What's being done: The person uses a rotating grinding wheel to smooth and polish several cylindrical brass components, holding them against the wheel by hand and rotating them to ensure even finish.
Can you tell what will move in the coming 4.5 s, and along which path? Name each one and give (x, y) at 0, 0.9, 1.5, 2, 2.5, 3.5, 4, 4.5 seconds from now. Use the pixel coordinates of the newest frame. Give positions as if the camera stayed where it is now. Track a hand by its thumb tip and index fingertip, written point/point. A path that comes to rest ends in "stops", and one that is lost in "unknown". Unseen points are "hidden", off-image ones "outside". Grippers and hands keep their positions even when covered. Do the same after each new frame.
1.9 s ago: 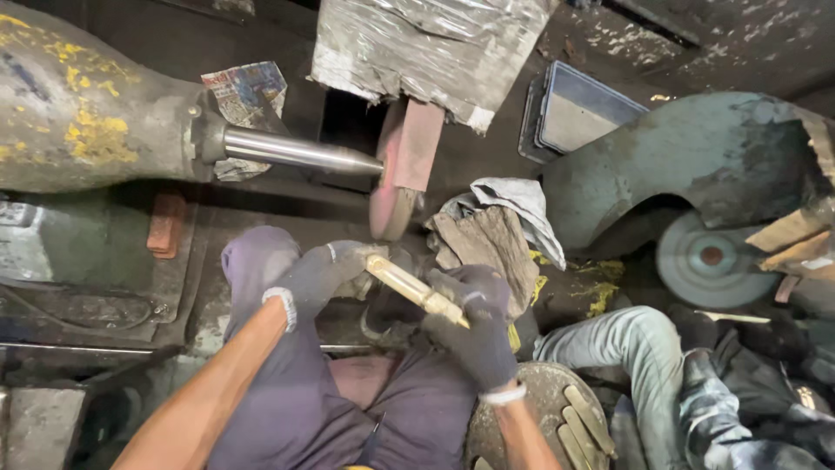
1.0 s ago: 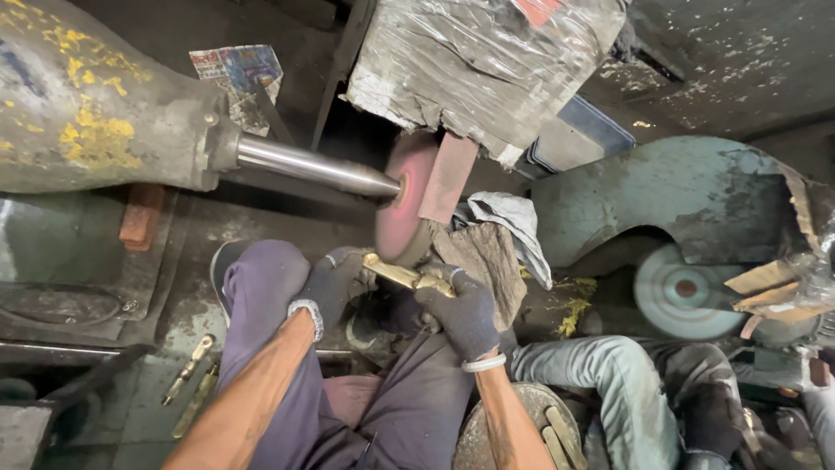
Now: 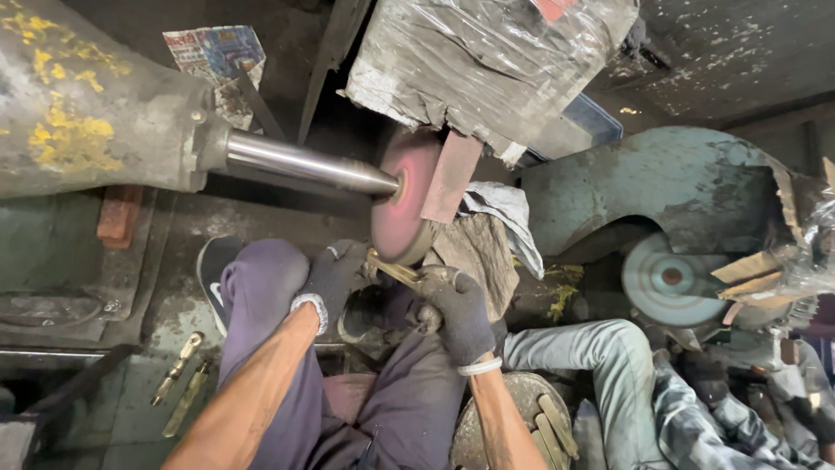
brass handle: (404, 275) (419, 415) (489, 436) (433, 369) (379, 305) (367, 285) (374, 316) (405, 368)
reddish polishing compound block: hidden (505, 426) (505, 426) (449, 367) (452, 379) (412, 300) (502, 427) (525, 450)
left hand: (362, 250)/(371, 258) (415, 338)/(435, 320) (431, 388)/(432, 375) (460, 396)/(452, 390) (357, 297)/(363, 289) (334, 267)/(340, 255) (374, 279)/(378, 266) (391, 352)/(398, 332)
right hand: (427, 286)/(420, 280) outside/(402, 434) (494, 458)/(500, 423) (494, 410)/(505, 397) (481, 436)/(487, 370) (406, 327)/(410, 306) (509, 432)/(523, 425) (503, 443)/(501, 423)

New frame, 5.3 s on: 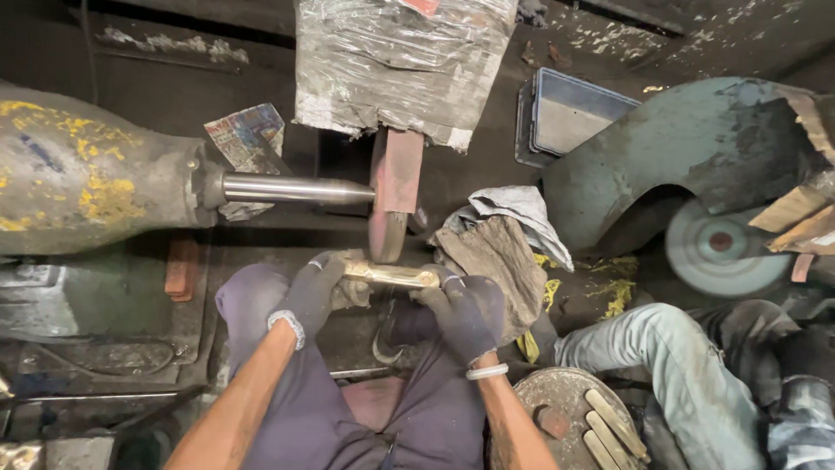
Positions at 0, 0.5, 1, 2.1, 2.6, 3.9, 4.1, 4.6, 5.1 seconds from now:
brass handle: (389, 274) (382, 272) (387, 272) (380, 271) (386, 271) (364, 333) (358, 309) (358, 281) (381, 278)
left hand: (340, 261)/(359, 258) (335, 257)/(352, 255) (337, 255)/(354, 258) (333, 247)/(351, 254) (340, 244)/(353, 253) (333, 350)/(333, 296) (333, 328)/(323, 283) (346, 288)/(329, 255) (371, 280)/(353, 246)
right hand: (425, 293)/(426, 278) (417, 286)/(419, 281) (428, 296)/(423, 287) (422, 295)/(414, 288) (427, 294)/(420, 284) (427, 346)/(429, 316) (411, 317)/(407, 288) (397, 281)/(388, 272) (416, 277)/(401, 268)

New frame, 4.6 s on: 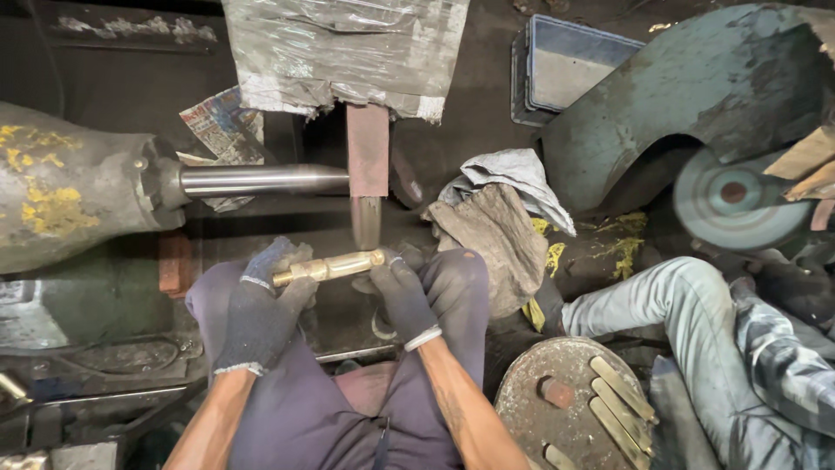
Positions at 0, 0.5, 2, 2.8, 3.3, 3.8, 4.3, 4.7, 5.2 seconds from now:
brass handle: (330, 268) (354, 263) (338, 263) (333, 264) (324, 264) (347, 257) (410, 382) (391, 397) (376, 302)
left hand: (313, 277)/(294, 244) (340, 267)/(320, 233) (313, 260)/(291, 248) (312, 257)/(295, 260) (312, 253)/(298, 252) (325, 243)/(323, 259) (323, 395)/(341, 357) (359, 332)/(380, 313) (350, 263)/(365, 269)
right hand: (374, 263)/(365, 255) (393, 258)/(378, 250) (378, 256)/(364, 254) (377, 256)/(363, 260) (372, 258)/(363, 265) (384, 253)/(374, 264) (404, 425)/(387, 377) (386, 454)/(377, 382) (364, 323)/(353, 307)

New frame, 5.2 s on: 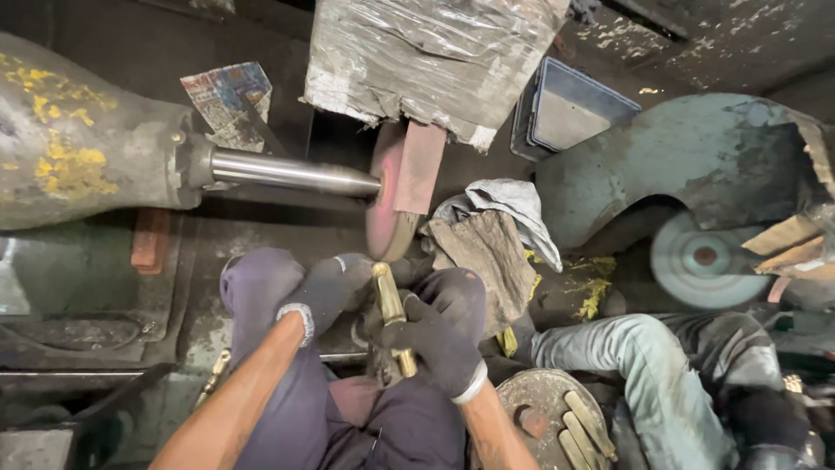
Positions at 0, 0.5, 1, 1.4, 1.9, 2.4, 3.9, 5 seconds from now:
brass handle: (393, 316) (391, 285) (376, 364) (385, 387) (385, 310) (384, 296) (418, 367) (376, 268)
left hand: (367, 271)/(379, 279) (363, 260)/(371, 259) (362, 302)/(383, 296) (379, 318)/(400, 304) (374, 269)/(380, 274) (366, 264)/(375, 259) (356, 345)/(372, 318) (328, 260)/(344, 271)
right hand: (387, 337)/(374, 319) (402, 296)/(394, 278) (355, 421)/(353, 364) (383, 430)/(355, 380) (390, 309)/(370, 297) (391, 285)/(367, 276) (449, 418)/(436, 359) (414, 284)/(411, 271)

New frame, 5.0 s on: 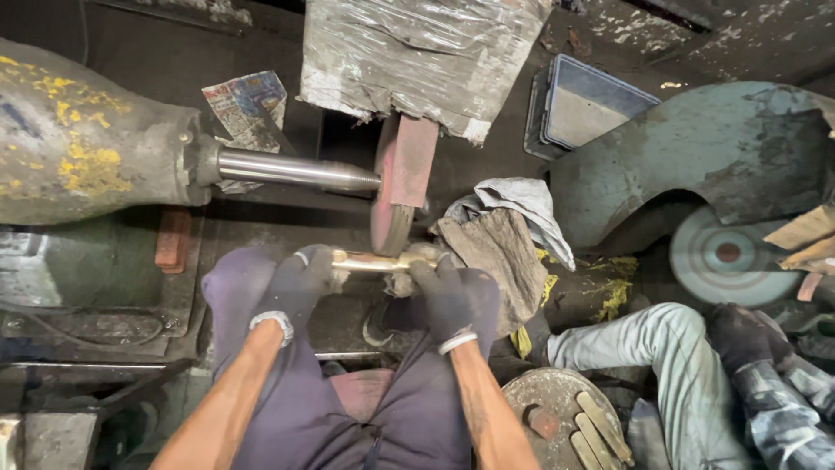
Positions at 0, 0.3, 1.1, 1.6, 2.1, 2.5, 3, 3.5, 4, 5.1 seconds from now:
brass handle: (378, 262) (403, 266) (381, 259) (404, 260) (389, 256) (410, 264) (400, 290) (377, 255) (375, 261) (196, 383)
left hand: (331, 254)/(347, 265) (356, 254)/(367, 271) (334, 248)/(345, 270) (360, 244)/(365, 259) (347, 243)/(351, 259) (368, 244)/(374, 265) (343, 272)/(364, 265) (332, 250)/(345, 255) (330, 244)/(344, 271) (233, 411)/(213, 404)
right hand: (417, 279)/(414, 265) (439, 285)/(433, 269) (426, 279)/(418, 252) (439, 270)/(440, 253) (429, 268)/(429, 247) (450, 254)/(443, 256) (435, 299)/(443, 280) (422, 275)/(418, 260) (414, 258)/(405, 261) (327, 466)/(327, 413)

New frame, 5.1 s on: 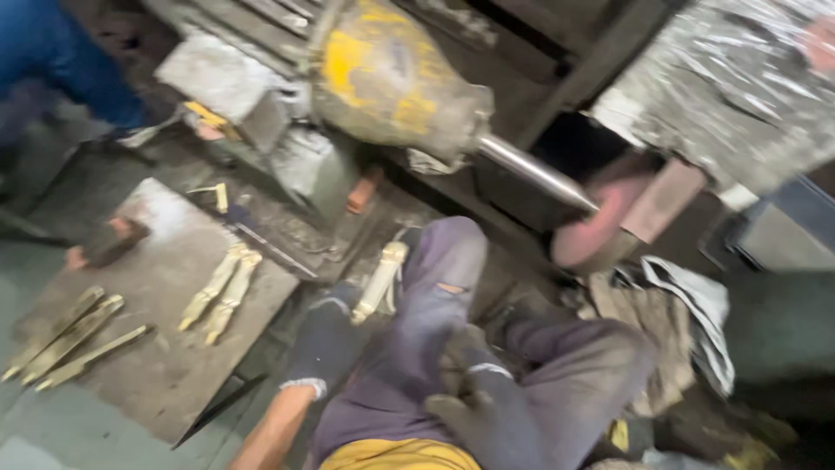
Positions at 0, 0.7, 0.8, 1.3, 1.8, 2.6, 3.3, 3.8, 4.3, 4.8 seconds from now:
brass handle: (378, 282) hidden hidden hidden hidden (242, 280) stops
brass handle: hidden outside outside outside outside (580, 275) (566, 259) (614, 302) (587, 363) (573, 276)
left hand: (376, 323)/(359, 311) (495, 315)/(488, 297) (561, 336)/(555, 319) (599, 370)/(592, 355) (533, 421)/(544, 416) (501, 274)/(513, 276) (495, 271)/(501, 277) (515, 281)/(531, 276) (519, 325)/(542, 298) (520, 263)/(537, 231)
right hand: (441, 404)/(455, 362) (591, 441)/(605, 431) outside outside outside (590, 287)/(607, 269) (579, 256)/(580, 247) (610, 319)/(628, 288) (534, 389)/(565, 343) (538, 311)/(556, 286)

